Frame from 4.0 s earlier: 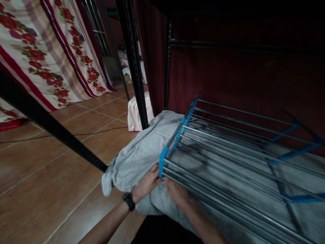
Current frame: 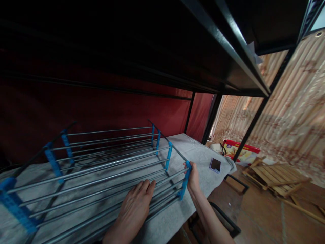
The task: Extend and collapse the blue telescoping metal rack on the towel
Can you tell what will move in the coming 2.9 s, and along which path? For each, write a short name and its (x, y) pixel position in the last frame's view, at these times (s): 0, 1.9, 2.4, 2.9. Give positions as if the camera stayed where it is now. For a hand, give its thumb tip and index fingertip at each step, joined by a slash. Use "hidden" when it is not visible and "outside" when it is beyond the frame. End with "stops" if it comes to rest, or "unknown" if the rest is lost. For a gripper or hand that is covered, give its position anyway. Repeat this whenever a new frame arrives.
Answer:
metal rack with blue plastic brackets: (112, 175) (124, 181) (123, 182) (113, 183)
left hand: (140, 195)/(155, 183) (128, 212)/(124, 214) (127, 223)/(125, 212) (98, 242)/(110, 223)

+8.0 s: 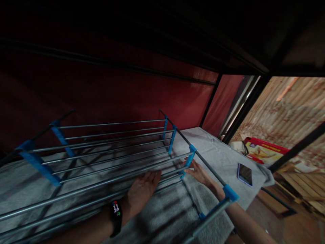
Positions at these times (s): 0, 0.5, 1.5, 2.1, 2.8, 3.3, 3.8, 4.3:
metal rack with blue plastic brackets: (127, 169) (127, 169) (127, 170) (122, 176) (133, 177) (129, 178) (119, 177) (124, 173)
left hand: (147, 183)/(160, 174) (150, 178)/(159, 175) (153, 177)/(159, 177) (151, 181)/(159, 177) (145, 188)/(144, 186) (146, 188)/(143, 186) (139, 186)/(139, 184) (139, 184)/(139, 183)
right hand: (184, 170)/(185, 161) (185, 166)/(184, 160) (185, 164)/(185, 163) (185, 165)/(186, 165) (187, 167)/(187, 164) (186, 167)/(186, 164) stops

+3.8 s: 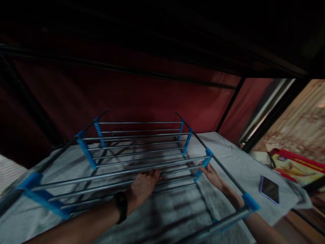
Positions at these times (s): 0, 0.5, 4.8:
metal rack with blue plastic brackets: (142, 168) (146, 166) (149, 172)
left hand: (159, 179)/(158, 178) (158, 177)/(158, 176) (150, 189)/(149, 192)
right hand: (201, 167)/(200, 166) (201, 167)/(200, 166) (198, 178)/(199, 182)

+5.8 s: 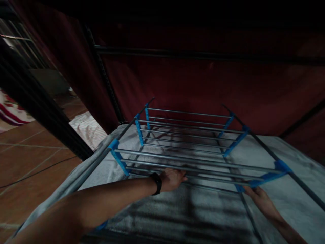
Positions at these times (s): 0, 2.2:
metal rack with blue plastic brackets: (185, 163) (182, 157)
left hand: (186, 180)/(183, 178) (180, 176)/(180, 173)
right hand: (244, 187)/(244, 192) (239, 192)/(239, 188)

